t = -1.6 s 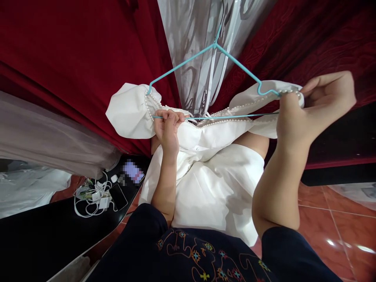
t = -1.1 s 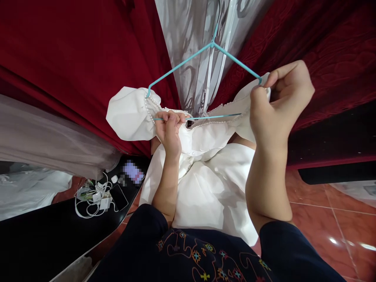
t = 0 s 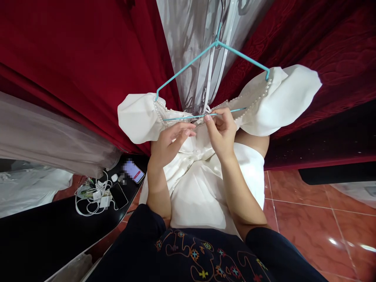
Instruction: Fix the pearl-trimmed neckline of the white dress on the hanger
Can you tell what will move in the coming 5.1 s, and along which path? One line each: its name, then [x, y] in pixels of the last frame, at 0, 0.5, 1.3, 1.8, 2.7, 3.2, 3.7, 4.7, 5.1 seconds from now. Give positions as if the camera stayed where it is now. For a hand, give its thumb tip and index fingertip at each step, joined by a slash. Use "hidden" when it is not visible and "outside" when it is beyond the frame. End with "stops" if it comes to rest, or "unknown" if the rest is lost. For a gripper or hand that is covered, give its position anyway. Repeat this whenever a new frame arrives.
white pearl-trimmed dress: [201, 157] [201, 156] [201, 158] [201, 157] [203, 157] [204, 157] [205, 159] [200, 165] [201, 165]
left hand: [190, 126]/[194, 126] [171, 110]/[157, 99] [147, 118]/[150, 116] [183, 119]/[188, 117] [183, 119]/[188, 121] [182, 119]/[187, 121] [184, 119]/[185, 119] [136, 122]/[129, 116] [144, 101]/[138, 97]
right hand: [206, 117]/[210, 118] [207, 118]/[211, 120] [206, 117]/[210, 121] [205, 115]/[208, 117] [285, 82]/[285, 72] [297, 69]/[294, 74] [273, 117]/[271, 117] [225, 122]/[223, 114] [224, 123]/[221, 115]

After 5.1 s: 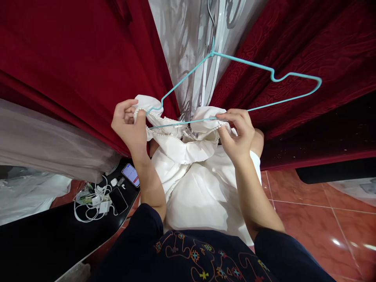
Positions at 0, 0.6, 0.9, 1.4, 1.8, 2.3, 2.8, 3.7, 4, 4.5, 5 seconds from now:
light blue clothes hanger: [213, 53] [212, 53] [213, 53] [209, 53] [210, 53] [208, 53] [205, 54] [205, 53] [208, 54] stops
white pearl-trimmed dress: [199, 166] [198, 166] [198, 165] [198, 164] [203, 159] [202, 158] [200, 158] stops
left hand: [142, 106]/[137, 103] [174, 122]/[177, 124] [180, 119]/[184, 116] [169, 119]/[169, 123] [172, 118]/[173, 124] [168, 119]/[168, 125] [166, 118]/[167, 125] [165, 114]/[167, 123] [178, 119]/[178, 118] [166, 120]/[152, 109] [132, 112]/[134, 106]
right hand: [219, 125]/[216, 118] [215, 124]/[215, 116] [214, 123]/[213, 115] [243, 126]/[244, 126] [306, 97]/[327, 95] [288, 87]/[297, 83] [291, 84]/[298, 78] [202, 119]/[202, 119] [206, 117]/[211, 121] [207, 120]/[216, 127] [208, 118]/[218, 128]

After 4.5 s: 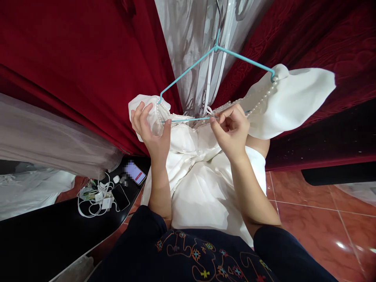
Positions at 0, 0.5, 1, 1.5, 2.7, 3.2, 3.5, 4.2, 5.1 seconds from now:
left hand: [169, 118]/[154, 106] [134, 109]/[136, 103] [157, 121]/[157, 122] [180, 125]/[180, 117] [176, 124]/[177, 122] [177, 120]/[179, 120] [169, 121]/[169, 120] [128, 106]/[128, 100] [153, 82]/[155, 91]
right hand: [210, 118]/[220, 125] [212, 116]/[222, 126] [205, 117]/[215, 128] [205, 118]/[215, 129] [281, 97]/[275, 103] [222, 124]/[218, 110] [223, 121]/[218, 115] [217, 121]/[211, 116] [220, 121]/[212, 119]

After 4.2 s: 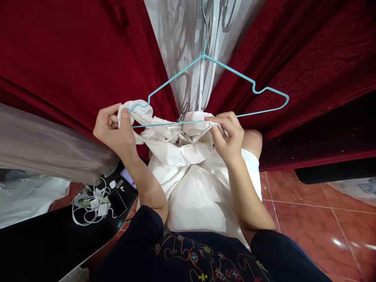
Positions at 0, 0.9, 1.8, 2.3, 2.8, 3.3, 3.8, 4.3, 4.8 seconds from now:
white pearl-trimmed dress: [194, 168] [195, 166] [196, 165] [199, 165] [199, 160] stops
left hand: [124, 111]/[124, 106] [148, 88]/[150, 97] [167, 117]/[175, 123] [157, 115]/[165, 131] [156, 115]/[165, 131] [156, 115]/[165, 130] [160, 114]/[166, 130] [183, 129]/[190, 131] [164, 130]/[167, 126]
right hand: [211, 125]/[205, 120] [213, 125]/[206, 123] [212, 127]/[208, 120] [266, 118]/[277, 119] [278, 90]/[284, 93] [234, 100]/[255, 99] [209, 125]/[206, 123] [206, 115]/[214, 122] [208, 113]/[218, 122]

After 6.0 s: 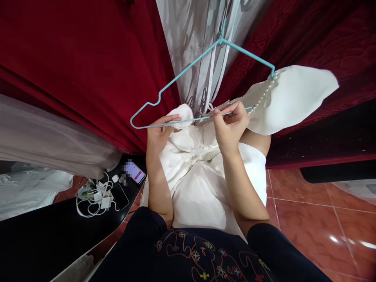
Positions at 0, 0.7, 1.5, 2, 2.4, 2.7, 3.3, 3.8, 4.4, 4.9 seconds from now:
light blue clothes hanger: [222, 41] [217, 39] [214, 40] [213, 40] [216, 41] [217, 39] [222, 41] stops
left hand: [176, 124]/[176, 117] [179, 118]/[183, 117] [173, 115]/[174, 115] [170, 115]/[173, 115] [178, 116]/[180, 115] [181, 116]/[181, 116] [148, 122]/[145, 121] [149, 95]/[146, 97] [164, 89]/[162, 94] [181, 115]/[188, 127]
right hand: [215, 107]/[221, 116] [232, 111]/[245, 104] [248, 97]/[259, 78] [294, 82]/[285, 76] [277, 118]/[271, 118] [222, 121]/[220, 110] [221, 118]/[217, 114] [219, 117]/[216, 115] stops

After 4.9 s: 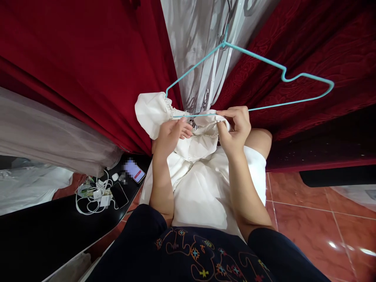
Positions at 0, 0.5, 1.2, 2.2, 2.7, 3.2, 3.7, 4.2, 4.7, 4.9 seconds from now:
left hand: [183, 115]/[189, 127] [174, 110]/[181, 125] [165, 108]/[175, 124] [164, 107]/[174, 122] [164, 107]/[175, 122] [168, 107]/[178, 121] [208, 139]/[218, 137] [162, 103]/[160, 92] [137, 112]/[138, 110] [172, 122]/[171, 116]
right hand: [217, 119]/[215, 115] [217, 124]/[214, 119] [285, 117]/[292, 121] [294, 94]/[312, 96] [251, 85]/[267, 86] [210, 117]/[209, 119] [213, 116]/[214, 122] [213, 117]/[214, 122] [213, 117]/[215, 121] [209, 117]/[212, 121]

